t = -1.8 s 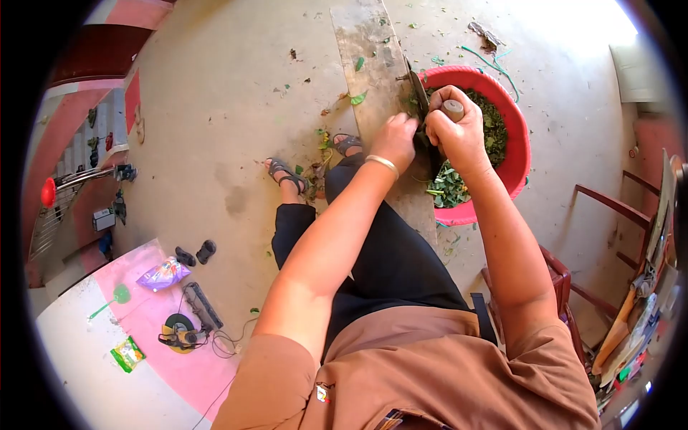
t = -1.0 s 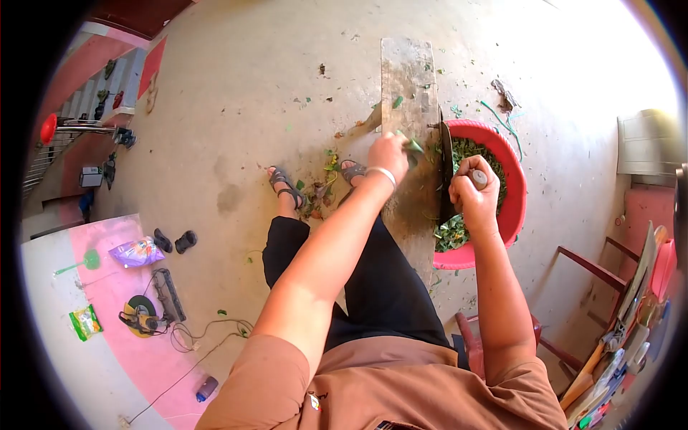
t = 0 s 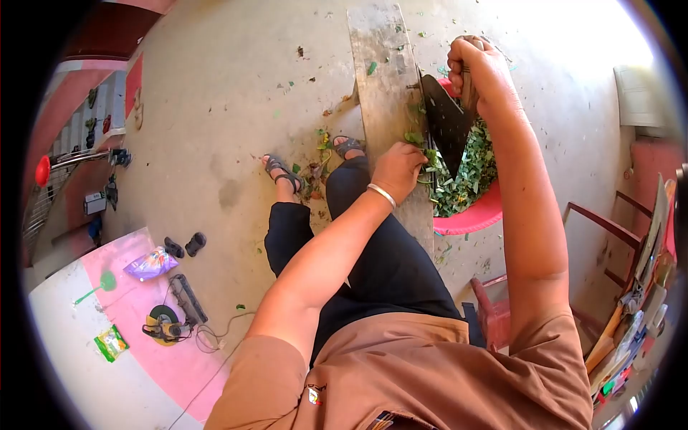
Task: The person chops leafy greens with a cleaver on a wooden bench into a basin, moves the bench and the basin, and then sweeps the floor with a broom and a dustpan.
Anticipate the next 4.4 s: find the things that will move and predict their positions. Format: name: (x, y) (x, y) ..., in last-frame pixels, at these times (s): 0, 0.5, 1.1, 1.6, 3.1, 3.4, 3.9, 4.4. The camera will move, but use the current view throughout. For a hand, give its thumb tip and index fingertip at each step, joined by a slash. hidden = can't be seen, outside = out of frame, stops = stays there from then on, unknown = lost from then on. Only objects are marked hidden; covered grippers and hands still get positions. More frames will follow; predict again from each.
cleaver with wooden handle: (447, 124) (446, 129) (441, 132) (446, 128) (424, 128) (424, 128) (424, 128) (434, 138)
left hand: (420, 164)/(424, 160) (416, 165)/(423, 163) (414, 162)/(418, 141) (446, 199)/(446, 179) (399, 167)/(402, 159) (438, 138)/(439, 121) (373, 138)/(349, 132) (378, 99)/(380, 107)
right hand: (454, 50)/(456, 58) (454, 66)/(457, 73) (452, 91)/(453, 95) (452, 65)/(455, 73) (467, 172)/(458, 166) (448, 169)/(443, 156) (430, 234)/(437, 217) (410, 224)/(422, 230)

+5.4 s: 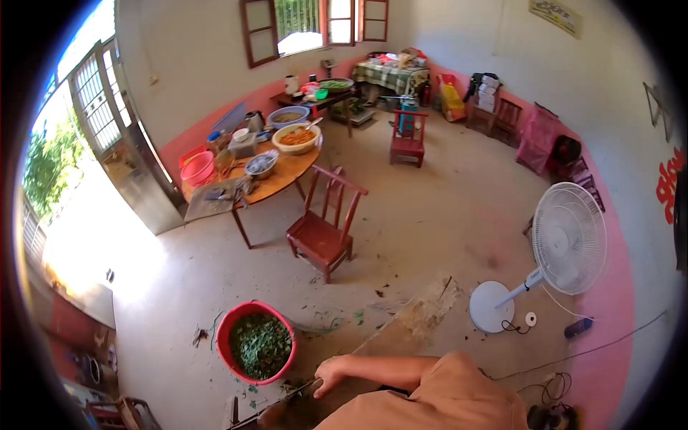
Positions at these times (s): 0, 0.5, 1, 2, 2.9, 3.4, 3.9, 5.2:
long wooden bench: (349, 376) (382, 305) (413, 219) (459, 138) (479, 114) (474, 98) (465, 106) hidden
cleaver with wooden handle: (282, 402) (339, 307) (377, 216) (451, 134) (483, 113) (474, 96) (466, 104) hidden
left hand: (237, 415)/(249, 399) (294, 355)/(307, 344) (341, 250)/(351, 251) (433, 140)/(438, 149) (463, 108)/(465, 115) (460, 94)/(462, 100) (456, 102)/(457, 109) (472, 120)/(474, 122)
right hand: (318, 397)/(324, 380) (373, 293)/(374, 285) (404, 203)/(408, 208) (462, 132)/(464, 141) (489, 116)/(488, 121) (481, 99)/(482, 103) (474, 107)/(474, 109) (458, 101)/(458, 104)

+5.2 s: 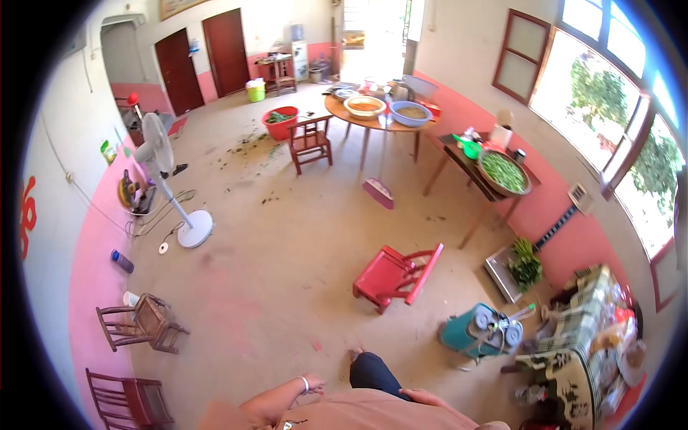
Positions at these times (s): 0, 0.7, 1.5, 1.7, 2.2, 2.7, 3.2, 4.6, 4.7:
left hand: (326, 382)/(324, 387) (266, 276)/(266, 281) (330, 159)/(329, 162) (328, 174)/(325, 178) (347, 156)/(345, 160) (329, 164)/(327, 168) (284, 160)/(283, 164) (233, 142)/(233, 144) (236, 132)/(235, 135)
right hand: (402, 389)/(404, 397) (370, 231)/(374, 240) (430, 135)/(436, 140) (440, 133)/(452, 139) (445, 142)/(458, 147) (413, 157)/(416, 162) (348, 141)/(352, 147) (281, 122)/(283, 123) (279, 112)/(281, 114)

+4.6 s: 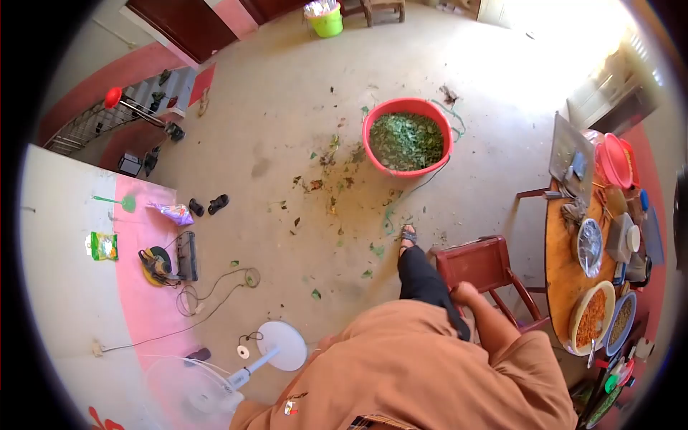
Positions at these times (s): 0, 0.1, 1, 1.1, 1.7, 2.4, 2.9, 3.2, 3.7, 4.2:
red basin of chopped greens: (406, 138) (406, 138) (406, 138) (406, 138) (405, 138) (415, 156) (390, 151) (357, 141) (287, 129) (281, 128)
left hand: (337, 337)/(336, 337) (339, 320)/(338, 321) (346, 133)/(345, 134) (348, 127)/(348, 128) (367, 139)/(361, 136) (368, 144)/(364, 146) (337, 157)/(336, 161) (304, 169)/(306, 176) (260, 175)/(257, 180) (280, 171)/(279, 184)
right hand: (451, 291)/(455, 292) (449, 249)/(451, 251) (393, 143)/(392, 143) (382, 134)/(381, 134) (407, 125)/(404, 119) (455, 142)/(459, 138) (413, 103)/(419, 99) (358, 83)/(363, 76) (298, 73)/(300, 67) (276, 74)/(273, 74)

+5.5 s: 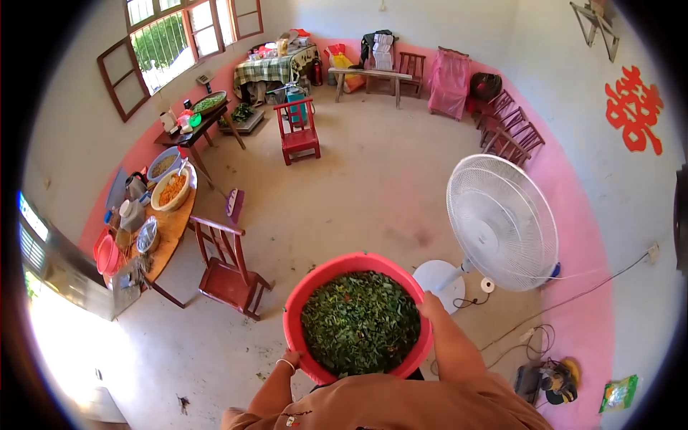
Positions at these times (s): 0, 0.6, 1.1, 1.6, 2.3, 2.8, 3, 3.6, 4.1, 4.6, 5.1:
red basin of chopped greens: (358, 320) (337, 213) (379, 168) (398, 153) (403, 127) (403, 144) (406, 139) (403, 134) stops
left hand: (301, 351)/(296, 349) (303, 229)/(297, 227) (344, 152)/(339, 152) (359, 139)/(357, 140) (375, 117)/(371, 121) (388, 145)/(390, 150) (394, 134)/(389, 140) (375, 138)/(377, 143) (406, 163)/(408, 166) (335, 192)/(336, 195) (293, 180)/(297, 181)
right hand: (417, 306)/(425, 299) (386, 172)/(392, 171) (420, 143)/(422, 143) (434, 129)/(438, 134) (426, 101)/(428, 103) (416, 111)/(416, 111) (417, 113)/(415, 114) (375, 107)/(376, 110) (365, 119)/(366, 120) (281, 145)/(282, 147) (180, 180)/(185, 185)

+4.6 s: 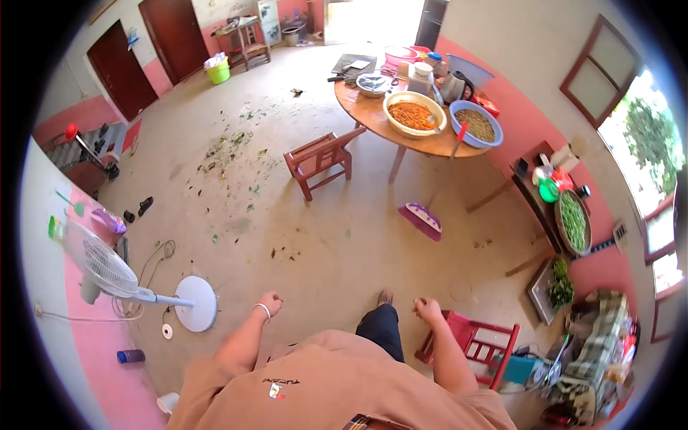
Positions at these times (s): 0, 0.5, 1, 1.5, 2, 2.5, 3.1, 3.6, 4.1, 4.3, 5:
purple broom with red-tipped handle: (432, 199) (432, 199) (438, 223) (395, 226) (328, 180) (326, 210) (360, 324) (304, 229) (338, 317) (319, 295) (310, 219)
reddish-brown wooden chair: (320, 161) (320, 161) (320, 161) (297, 148) (247, 191) (306, 283) (417, 287) (443, 283) (425, 288) (415, 283) hidden
left hand: (279, 303)/(281, 303) (335, 272)/(333, 278) (334, 152)/(334, 165) (286, 136)/(287, 138) (253, 180)/(252, 181) (317, 277)/(317, 280) (451, 283)/(452, 283) (490, 279)/(503, 281) (446, 264)/(442, 264) (427, 253)/(424, 255) (363, 283)/(361, 283)
right hand: (417, 301)/(416, 303) (468, 152)/(458, 157) (449, 189)/(445, 192) (381, 197)/(383, 196) (324, 154)/(326, 155) (356, 159)/(359, 158) (343, 277)/(341, 272) (312, 191)/(312, 180) (316, 267)/(315, 262) (301, 242)/(302, 239) (315, 154)/(320, 148)

